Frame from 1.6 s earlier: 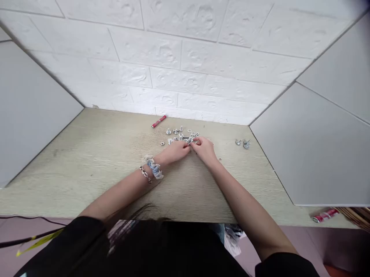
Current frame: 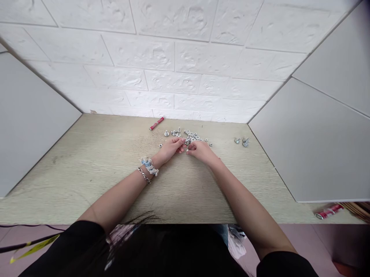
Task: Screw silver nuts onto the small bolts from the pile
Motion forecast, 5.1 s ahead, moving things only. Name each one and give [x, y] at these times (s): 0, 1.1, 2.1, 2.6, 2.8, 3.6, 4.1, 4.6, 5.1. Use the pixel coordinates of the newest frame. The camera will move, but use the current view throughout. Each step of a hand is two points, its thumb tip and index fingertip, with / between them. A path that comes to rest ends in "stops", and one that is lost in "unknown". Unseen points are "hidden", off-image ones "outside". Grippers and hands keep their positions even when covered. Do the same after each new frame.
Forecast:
silver washer: [187, 151] [189, 143] [187, 143] hidden hidden hidden hidden hidden hidden
left hand: [187, 139]/[185, 146] [189, 143]/[190, 142] [187, 139]/[190, 140] [192, 144]/[190, 145] [193, 147]/[191, 145] [188, 146]/[191, 146] stops
right hand: [187, 153]/[188, 151] [191, 142]/[186, 141] [202, 143]/[197, 139] [195, 146]/[194, 146] [195, 147]/[194, 147] [191, 145]/[185, 142] [191, 145]/[185, 143] [189, 145]/[190, 148] [192, 146]/[188, 143]

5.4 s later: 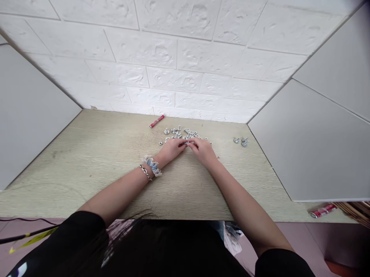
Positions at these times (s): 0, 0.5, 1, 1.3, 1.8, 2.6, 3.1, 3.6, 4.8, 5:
right hand: [189, 143]/[188, 145] [190, 145]/[184, 141] [190, 142]/[189, 144] [191, 142]/[190, 144] [190, 144]/[186, 139] [191, 143]/[187, 139] stops

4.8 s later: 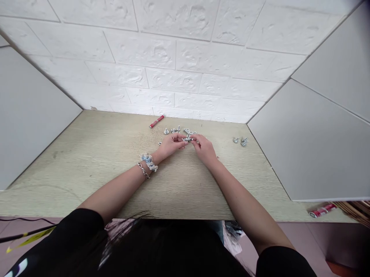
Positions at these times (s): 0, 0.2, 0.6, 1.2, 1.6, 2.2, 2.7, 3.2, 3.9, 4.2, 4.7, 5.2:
right hand: [192, 141]/[188, 139] [192, 141]/[188, 138] [191, 140]/[188, 139] [190, 142]/[189, 142] [193, 141]/[189, 138] [193, 140]/[188, 135] [197, 135]/[194, 144] [191, 141]/[188, 136] [191, 141]/[188, 137] [190, 140]/[188, 136] [193, 137]/[191, 143] [189, 141]/[187, 137]

